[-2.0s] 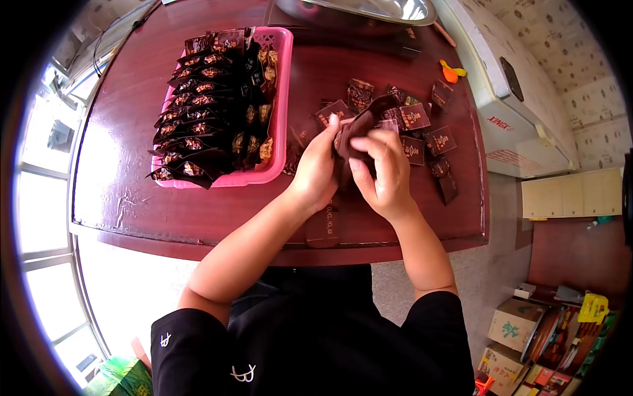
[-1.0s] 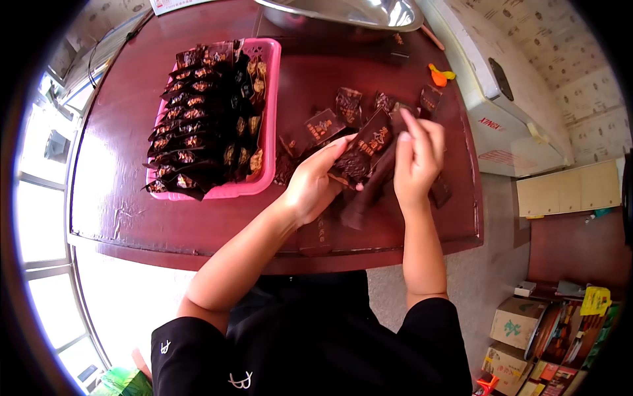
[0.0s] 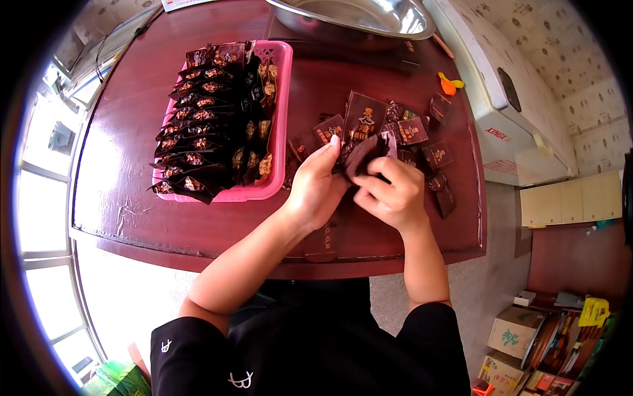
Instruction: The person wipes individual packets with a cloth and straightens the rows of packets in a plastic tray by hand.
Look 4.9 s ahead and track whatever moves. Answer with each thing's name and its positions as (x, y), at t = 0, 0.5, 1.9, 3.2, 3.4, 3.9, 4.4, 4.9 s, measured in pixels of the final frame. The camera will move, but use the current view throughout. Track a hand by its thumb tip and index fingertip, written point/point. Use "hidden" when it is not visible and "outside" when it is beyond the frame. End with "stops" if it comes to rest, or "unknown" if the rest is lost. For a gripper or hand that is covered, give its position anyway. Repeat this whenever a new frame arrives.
dark brown cloth: (364, 156) (370, 154) (359, 167) (328, 203) stops
dark brown tea packet: (361, 124) (353, 129) (378, 140) (260, 22) (252, 14) (223, 34) (222, 51) (214, 60)
left hand: (334, 136)/(364, 131) (330, 134)/(364, 128) (343, 144)/(370, 142) (214, 38)/(216, 36) (209, 46)/(218, 39) (204, 64)/(210, 53) (200, 50)/(212, 45) (201, 58)/(208, 55)
right hand: (364, 187)/(358, 177) (375, 176)/(366, 170) (362, 184)/(355, 174) (276, 16)/(277, 13) (266, 13)/(269, 9) (246, 32)/(238, 32) (236, 33)/(236, 37) (217, 55)/(219, 48)

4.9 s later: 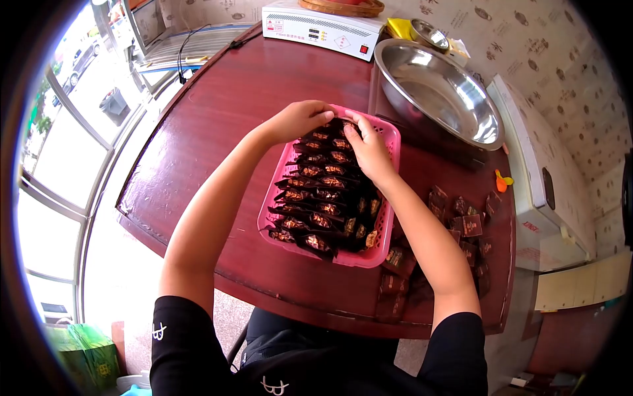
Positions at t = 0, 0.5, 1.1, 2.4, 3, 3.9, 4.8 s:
dark brown cloth: (419, 281) (419, 281) (419, 281) (487, 250) (480, 257) (451, 249) (444, 255)
left hand: (327, 117)/(330, 115) (329, 116)/(335, 110) (325, 93)/(328, 80) (438, 238)/(431, 243) (443, 237)/(449, 224) (430, 236)/(443, 234) (430, 233)/(450, 235)
right hand: (346, 123)/(344, 114) (358, 116)/(355, 111) (379, 111)/(373, 105) (490, 239)/(500, 228) (476, 260)/(483, 255) (443, 256)/(453, 247) (433, 267)/(446, 256)

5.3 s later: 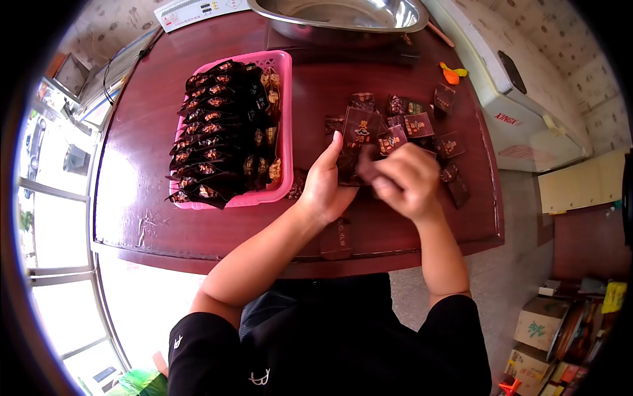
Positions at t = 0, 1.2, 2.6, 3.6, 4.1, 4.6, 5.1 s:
dark brown cloth: (371, 166) (374, 193) (366, 179) (414, 129) (401, 153) (418, 149) (380, 185)
dark brown tea packet: (359, 142) (357, 147) (373, 139) (374, 128) (380, 137) (401, 147) (363, 129)
left hand: (335, 131)/(370, 132) (341, 140)/(355, 148) (341, 136)/(368, 148) (374, 155)/(380, 135) (374, 156)/(365, 137) (383, 169)/(373, 141) (366, 147)/(362, 136)
right hand: (373, 178)/(379, 170) (360, 193)/(369, 181) (366, 184)/(373, 172) (442, 123)/(422, 110) (382, 143)/(389, 139) (425, 125)/(423, 116) (403, 131)/(400, 115)

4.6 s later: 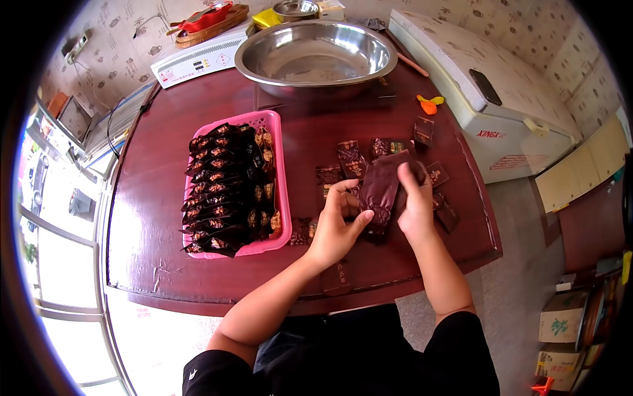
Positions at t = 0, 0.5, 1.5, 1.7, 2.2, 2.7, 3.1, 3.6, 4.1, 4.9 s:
dark brown cloth: (408, 183) (376, 222) (376, 222) (376, 222) (376, 222) (376, 222) (376, 222) (376, 222) (387, 221) (364, 175)
dark brown tea packet: (381, 188) (346, 178) (312, 176) (260, 122) (204, 121) (210, 129) (213, 129) (203, 133) hidden hidden
dark brown tea packet: hidden hidden hidden hidden hidden hidden hidden hidden (369, 189) (358, 197)
left hand: (368, 210)/(357, 186) (350, 193)/(346, 184) (325, 197)/(309, 190) (212, 182)/(218, 149) (187, 138)/(188, 135) (200, 135)/(199, 121) (199, 134)/(207, 125) (172, 131)/(169, 117) (351, 206)/(357, 183) (349, 183)/(365, 171)
right hand: (400, 165)/(398, 157) (381, 174)/(377, 160) (350, 203)/(342, 190) (307, 139)/(298, 114) (225, 115)/(218, 105) (220, 119)/(220, 121) (221, 117)/(225, 119) (254, 118)/(253, 113) (383, 235)/(377, 219) (366, 200)/(366, 181)

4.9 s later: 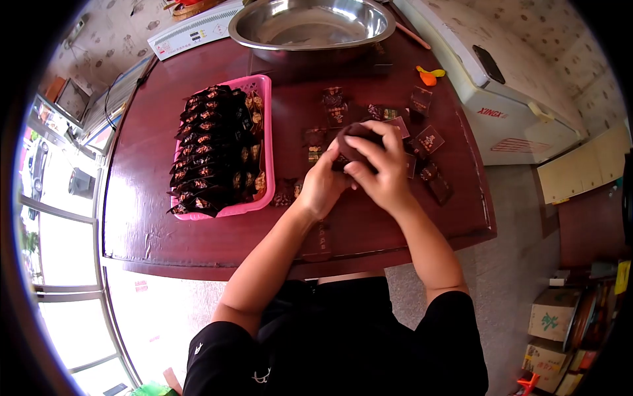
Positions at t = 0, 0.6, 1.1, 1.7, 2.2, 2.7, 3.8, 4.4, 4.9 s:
dark brown cloth: (356, 142) (363, 142) (388, 147) (356, 155) (362, 162) (383, 149) (380, 146) (339, 172) (365, 152)
dark brown tea packet: (343, 158) (344, 134) (337, 127) (344, 128) (333, 131) (342, 133) (367, 153) (336, 137) (329, 136)
left hand: (333, 144)/(352, 133) (329, 140)/(352, 128) (323, 139)/(348, 125) (326, 141)/(354, 134) (325, 138)/(342, 128) (324, 139)/(345, 127) (357, 154)/(367, 139) (314, 136)/(345, 128) (311, 137)/(333, 125)
right hand: (348, 160)/(348, 140) (351, 159)/(350, 138) (377, 152)/(372, 142) (348, 165)/(343, 151) (357, 158)/(361, 133) (383, 140)/(395, 122) (378, 133)/(380, 120) (335, 187)/(324, 175) (360, 159)/(356, 148)

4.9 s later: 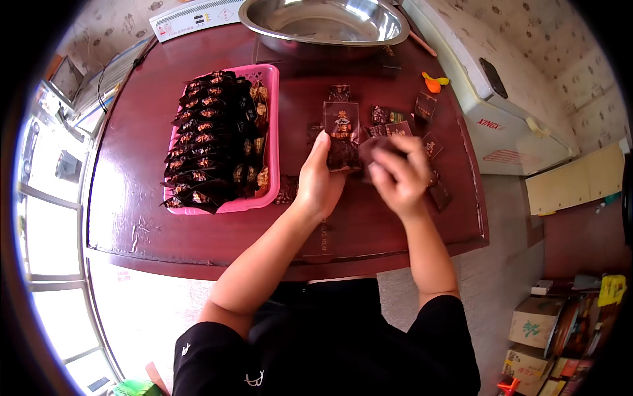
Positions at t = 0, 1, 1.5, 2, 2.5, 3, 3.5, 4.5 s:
dark brown cloth: (378, 155) (395, 145) (397, 147) (381, 162) (397, 157) (361, 177) (372, 182) (372, 182)
dark brown tea packet: (341, 136) (354, 152) (353, 158) (357, 170) (365, 178) (336, 153) (385, 167) (206, 72)
left hand: (322, 135)/(346, 125) (344, 145)/(357, 152) (332, 144)/(366, 149) (346, 150)/(370, 147) (367, 170)/(377, 178) (332, 156)/(360, 153) (372, 178)/(357, 170) (186, 76)/(195, 63)
right hand: (374, 163)/(374, 151) (388, 145)/(394, 133) (394, 143)/(398, 132) (366, 159)/(369, 146) (386, 146)/(390, 135) (350, 196)/(340, 187) (417, 163)/(386, 132) (216, 68)/(214, 65)

